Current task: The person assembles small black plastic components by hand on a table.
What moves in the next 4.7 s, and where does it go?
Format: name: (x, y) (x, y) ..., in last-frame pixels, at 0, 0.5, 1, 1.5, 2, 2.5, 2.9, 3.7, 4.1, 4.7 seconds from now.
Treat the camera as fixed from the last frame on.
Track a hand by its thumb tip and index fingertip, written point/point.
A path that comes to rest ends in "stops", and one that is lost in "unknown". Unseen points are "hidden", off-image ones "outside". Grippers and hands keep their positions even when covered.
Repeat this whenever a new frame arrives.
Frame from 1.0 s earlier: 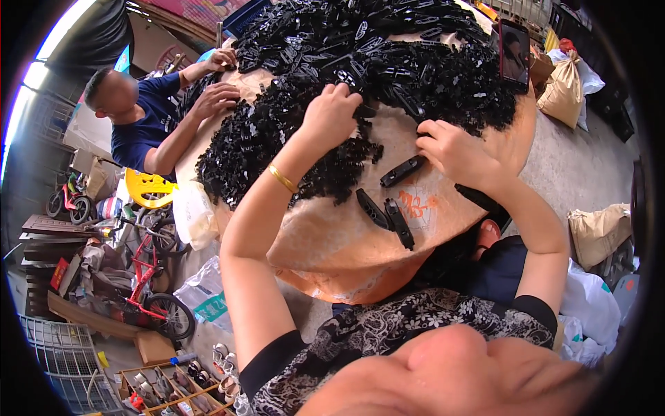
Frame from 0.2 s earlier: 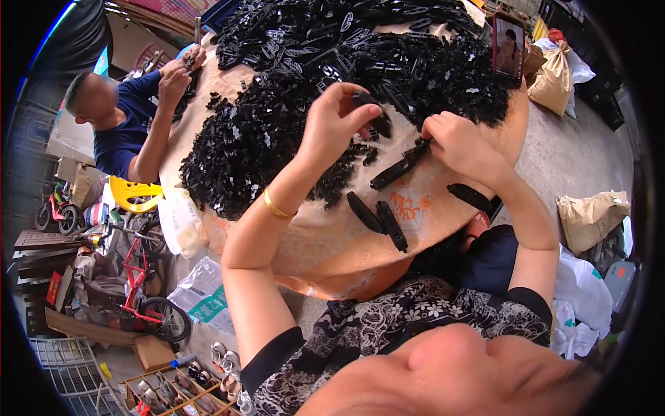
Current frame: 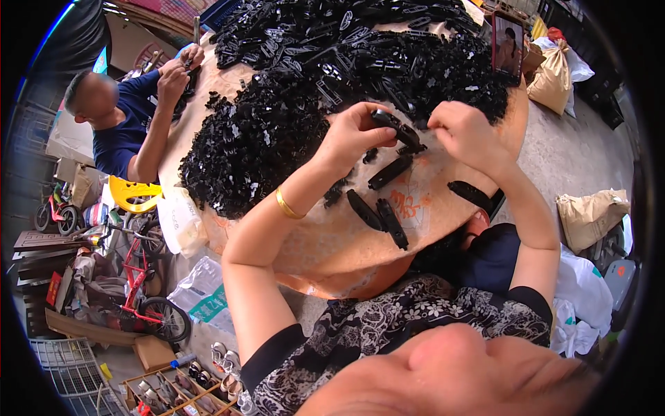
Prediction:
black oval plastic clip body: (397, 129) (405, 136) (398, 155) (402, 152) (409, 154) (404, 152) (405, 155) (407, 152) (421, 173) (438, 194)
left hand: (392, 130)/(389, 113) (402, 140)/(400, 123) (394, 124)/(409, 122) (413, 157)/(415, 143) (419, 160)/(422, 149) (411, 161)/(417, 146) (412, 166)/(417, 156) (411, 161)/(408, 128) (421, 184)/(424, 149) (360, 118)/(353, 88)
right hand: (439, 130)/(437, 126) (431, 141)/(430, 138) (431, 148)/(429, 145) (428, 150)/(421, 141) (424, 161)/(412, 146) (426, 154)/(422, 140) (425, 154)/(418, 137) (424, 160)/(416, 138) (435, 166)/(429, 157) (419, 155)/(419, 145)

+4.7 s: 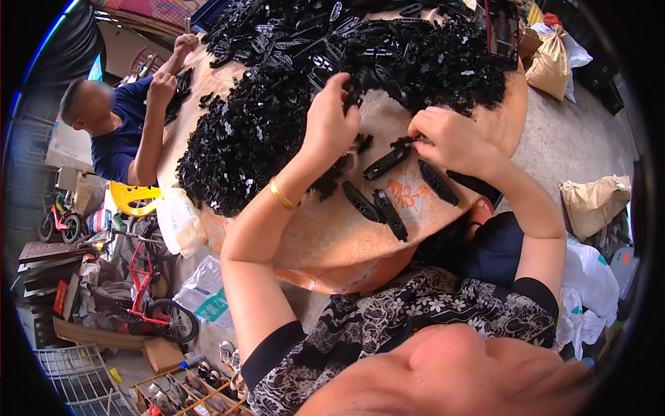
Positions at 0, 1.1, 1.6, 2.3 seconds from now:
black slotted oval plastic clip body: (351, 100) (397, 122) (396, 168) (396, 168)
left hand: (354, 108)/(345, 78) (398, 125)/(397, 110) (406, 145)/(407, 139) (389, 104)/(386, 87)
right hand: (417, 143)/(417, 132) (413, 129)/(410, 116) (417, 134)/(410, 126) (411, 124)/(409, 118)

